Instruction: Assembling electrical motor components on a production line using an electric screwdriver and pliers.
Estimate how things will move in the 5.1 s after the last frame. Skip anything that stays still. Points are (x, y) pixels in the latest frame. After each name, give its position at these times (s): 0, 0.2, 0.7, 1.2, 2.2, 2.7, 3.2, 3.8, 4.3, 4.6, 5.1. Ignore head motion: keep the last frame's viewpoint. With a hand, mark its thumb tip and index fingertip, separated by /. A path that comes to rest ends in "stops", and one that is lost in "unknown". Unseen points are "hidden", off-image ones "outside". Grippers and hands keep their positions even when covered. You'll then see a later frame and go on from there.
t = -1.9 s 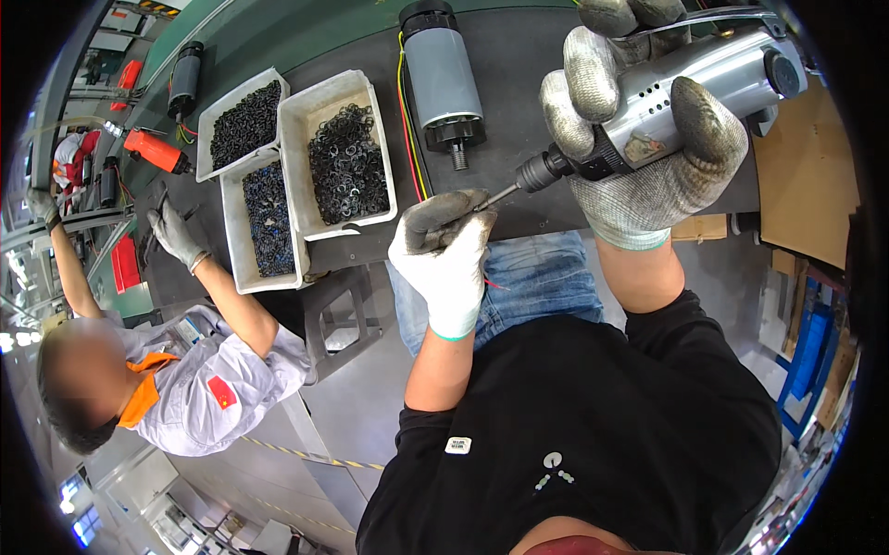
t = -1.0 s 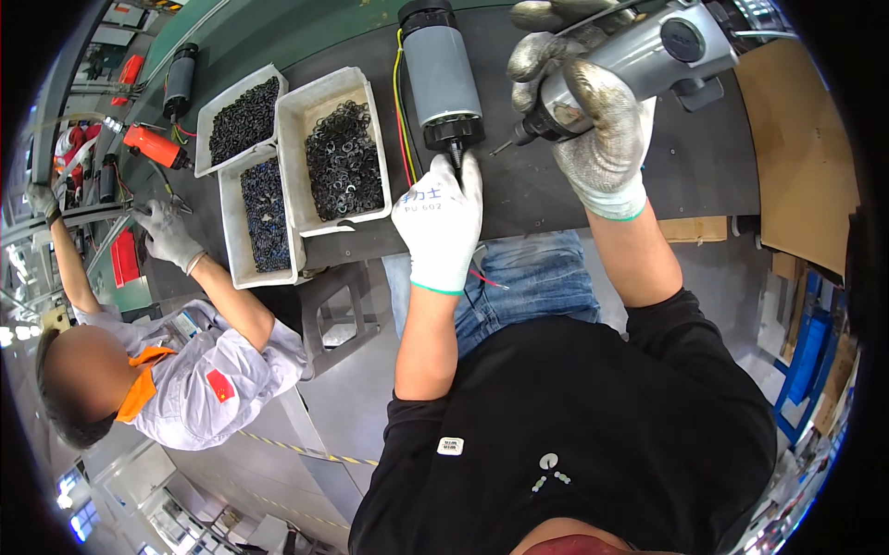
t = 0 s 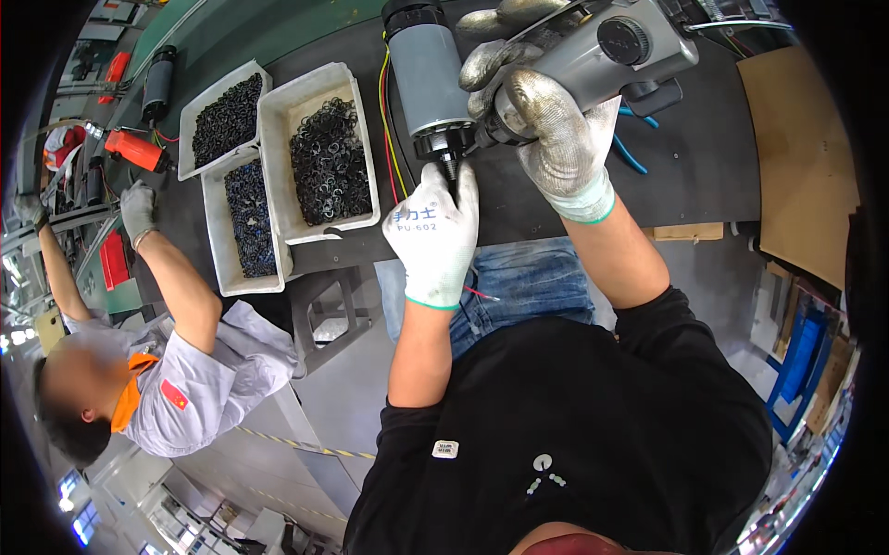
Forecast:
silver power screwdriver: (590, 67) (585, 67) (553, 78) (549, 91) (550, 90) (661, 77) (646, 59) (639, 58) (692, 73) (665, 93) (704, 246)
left hand: (457, 166)/(445, 184) (463, 168)/(443, 185) (469, 167)/(449, 188) (472, 166)/(453, 188) (472, 164)/(453, 187) (290, 149)/(282, 143) (248, 114)/(238, 107) (220, 110)/(220, 105) (407, 190)/(404, 172) (422, 192)/(419, 173) (461, 214)/(434, 192)
right hand: (507, 80)/(510, 6) (505, 81)/(508, 7) (480, 107)/(487, 16) (471, 108)/(491, 22) (478, 89)/(478, 46) (635, 46)/(636, 1) (595, 38)/outside (597, 23)/outside unknown

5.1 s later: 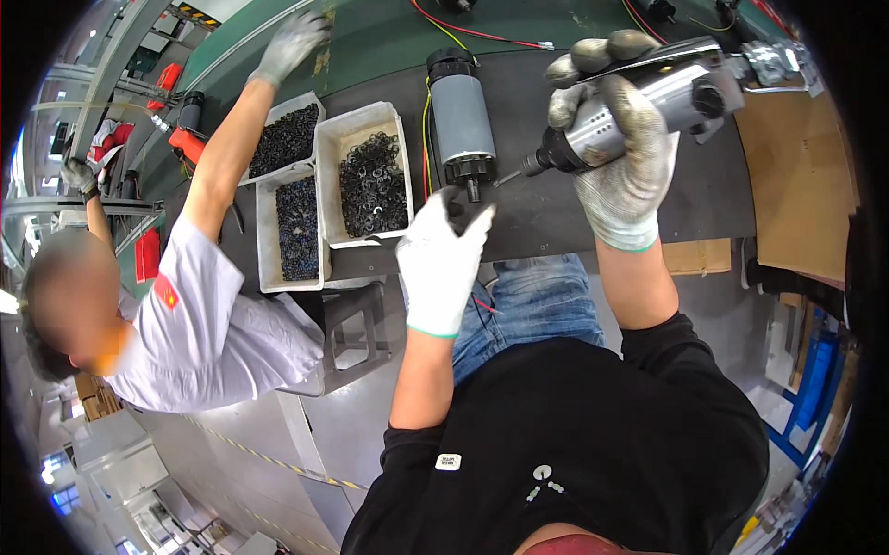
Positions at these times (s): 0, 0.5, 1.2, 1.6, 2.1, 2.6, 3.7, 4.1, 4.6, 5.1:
silver power screwdriver: (639, 111) (619, 162) (502, 126) (462, 104) (594, 26) (545, 46) stops
grey cylindrical motor with wires: (461, 118) (461, 118) (461, 118) (461, 118) (461, 118) (436, 94) (259, 63) stops
grey cylindrical motor with wires: outside outside outside outside outside outside outside outside outside (649, 227)
left hand: (478, 208)/(455, 191) (477, 240)/(456, 251) (459, 199)/(445, 221) (449, 192)/(438, 213) (485, 179)/(467, 173) (443, 118)/(409, 98) (487, 239)/(472, 198) (497, 237)/(485, 203) (501, 233)/(483, 195) (580, 305)/(554, 212)
right hand: (630, 95)/(624, 39) (541, 154)/(557, 91) (444, 131)/(446, 89) (416, 125)/(415, 97) (555, 42)/(565, 30) (459, 125)/(464, 85) (539, 171)/(545, 178) outside outside (654, 230)/(649, 156)

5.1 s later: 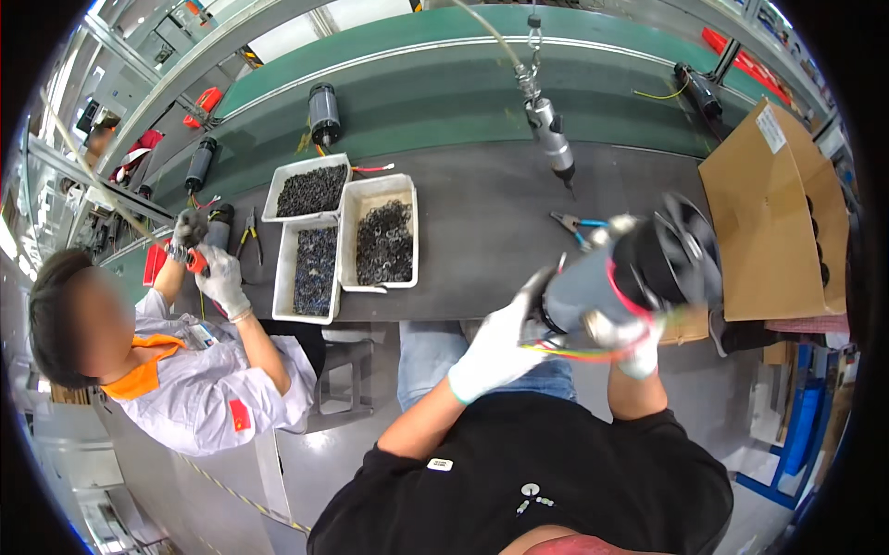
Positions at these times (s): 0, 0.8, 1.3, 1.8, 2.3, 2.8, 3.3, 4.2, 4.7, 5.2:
grey cylindrical motor with wires: (618, 282) (466, 194) (478, 195) (478, 195) (478, 195) (478, 195) (478, 195) (480, 198) (469, 212) (477, 220)
blue-handled pliers: (579, 228) (579, 228) (579, 228) (579, 228) (588, 233) (519, 258) (515, 256) (518, 174) (528, 154) (526, 167)
left hand: (570, 349)/(553, 276) (466, 350)/(467, 326) (402, 209)/(397, 197) (386, 197)/(380, 194) (437, 231)/(441, 241) (461, 240)/(463, 249) (464, 246)/(467, 250) (468, 145)/(448, 140) (489, 179)/(445, 141) (511, 242)/(459, 174)
right hand: (624, 284)/(627, 229) (476, 195)/(473, 164) (511, 240)/(512, 217) (565, 238)/(575, 219) (578, 249)/(589, 242) (516, 278)/(533, 263) (516, 279)/(528, 263) (513, 187)/(516, 185) (532, 175)/(525, 168) (551, 195)/(554, 164)

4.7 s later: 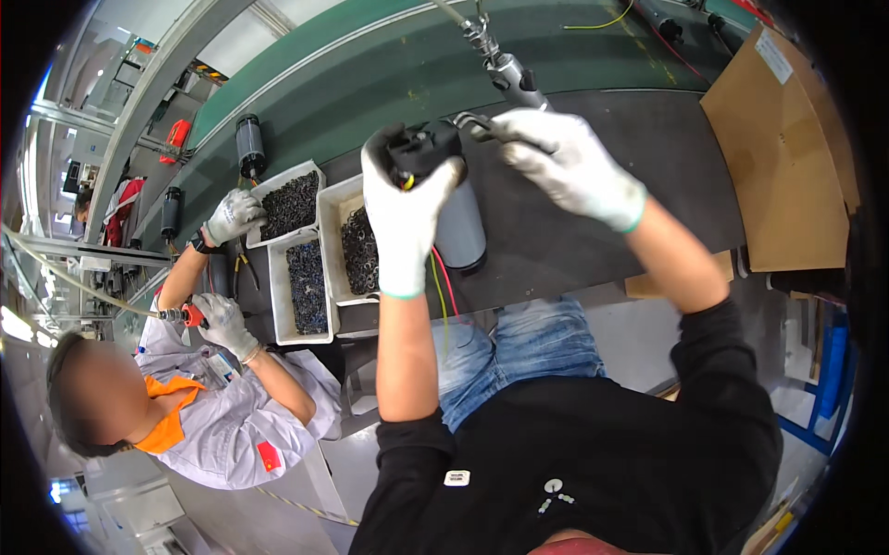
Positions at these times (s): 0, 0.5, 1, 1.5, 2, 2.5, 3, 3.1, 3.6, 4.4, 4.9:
silver power screwdriver: (515, 83) (515, 83) (515, 83) (515, 83) (515, 83) (515, 83) (534, 84) (539, 115) (483, 181) (531, 268) (554, 253)
grey cylindrical motor with wires: (447, 201) (453, 216) (453, 222) (461, 160) (454, 180) stops
blue-handled pliers: (493, 130) (484, 161) (476, 167) (482, 165) (555, 187) (556, 198) stops
left hand: (458, 164)/(400, 130) (496, 237)/(416, 174) (485, 250)/(422, 172) (470, 200)/(415, 170) (294, 270)/(284, 266) (292, 268)/(287, 268) (398, 267)/(386, 261) (434, 275)/(419, 268) (439, 277)/(414, 272) (474, 303)/(448, 303) (481, 311)/(452, 299)
right hand: (505, 152)/(496, 142) (530, 178)/(525, 139) (528, 172)/(505, 136) (483, 171)/(475, 154) (569, 194)/(577, 183) (570, 170)/(575, 136) (506, 97)/(498, 77) (532, 88)/(503, 68) (510, 132)/(463, 95) (572, 264)/(515, 173) (584, 253)/(535, 169)

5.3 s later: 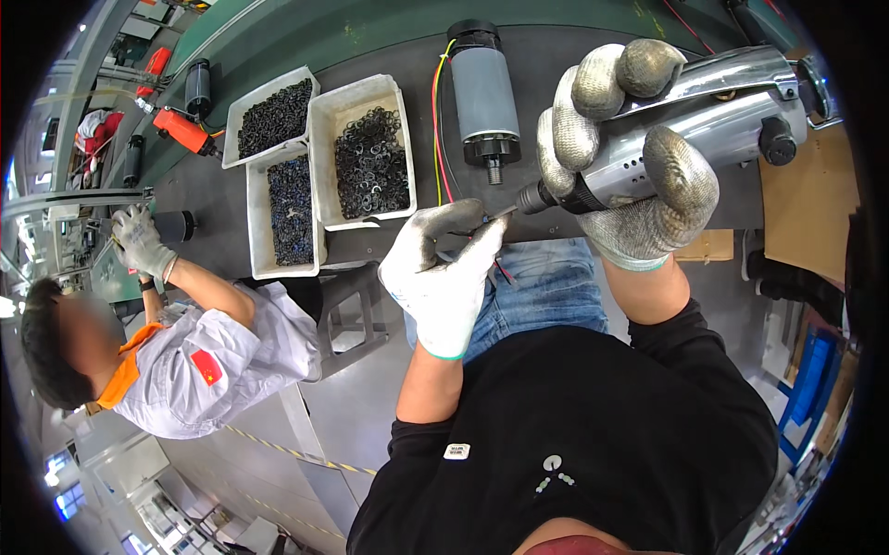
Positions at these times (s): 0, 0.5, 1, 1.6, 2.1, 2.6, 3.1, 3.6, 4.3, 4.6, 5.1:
silver power screwdriver: (674, 146) (605, 90) (573, 86) (542, 98) (546, 101) (623, 75) (613, 77) (652, 72) (651, 87) (645, 95) (632, 102)
left hand: (502, 224)/(467, 208) (502, 179)/(479, 185) (504, 174)/(485, 195) (507, 171)/(487, 190) (509, 172)/(489, 187) (278, 127)/(267, 124) (298, 119)/(289, 112) (345, 149)/(335, 137) (463, 190)/(437, 175) (464, 191)/(444, 170) (466, 189)/(449, 176)
right hand: (684, 173)/(637, 50) (562, 96)/(554, 40) (508, 103)/(506, 55) (505, 98)/(502, 49) (510, 99)/(508, 60) (605, 52)/(605, 28) (577, 65)/(582, 50) (710, 34)/outside (780, 87)/(734, 25) (756, 78)/(709, 20) (696, 88)/(668, 18)

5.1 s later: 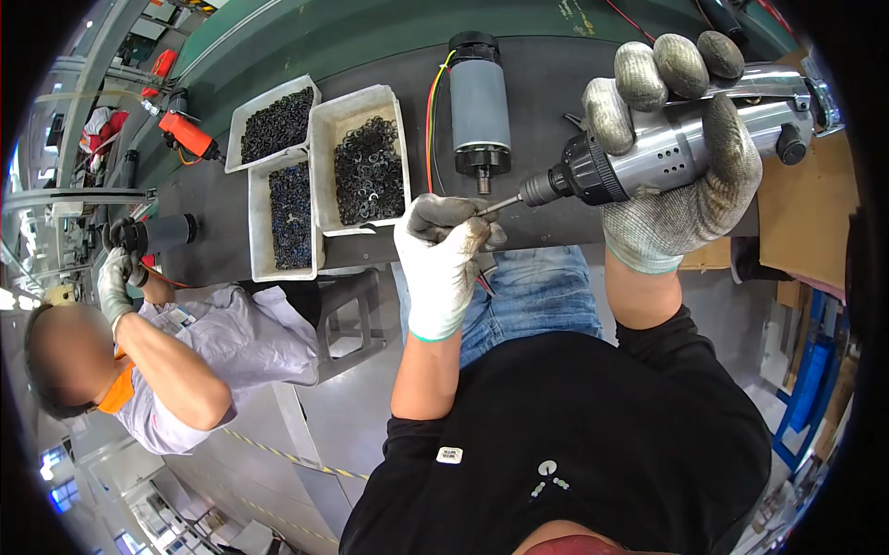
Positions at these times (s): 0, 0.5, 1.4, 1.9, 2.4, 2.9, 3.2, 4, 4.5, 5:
silver power screwdriver: (674, 147) (686, 160) (640, 110) (576, 123) (515, 93) (662, 44) (615, 11) stops
grey cylindrical motor with wires: (479, 105) (479, 105) (479, 105) (479, 105) (479, 105) (479, 105) (476, 99) outside outside outside
grey cylindrical motor with wires: (722, 17) (722, 17) (722, 17) (722, 17) (722, 17) (722, 17) (722, 17) (722, 17) outside outside
left hand: (473, 220)/(454, 204) (488, 219)/(468, 200) (497, 195)/(476, 202) (504, 197)/(482, 208) (492, 189)/(474, 205) (517, 208)/(496, 200) (495, 96)/(440, 63) (527, 208)/(460, 158) (536, 224)/(508, 177) (554, 250)/(540, 198)
right hand: (746, 138)/(723, 51) (743, 171)/(751, 75) (604, 93)/(612, 49) (509, 121)/(518, 77) (458, 124)/(459, 88) (626, 27)/(640, 2) (596, 76)/(624, 39) outside outside outside

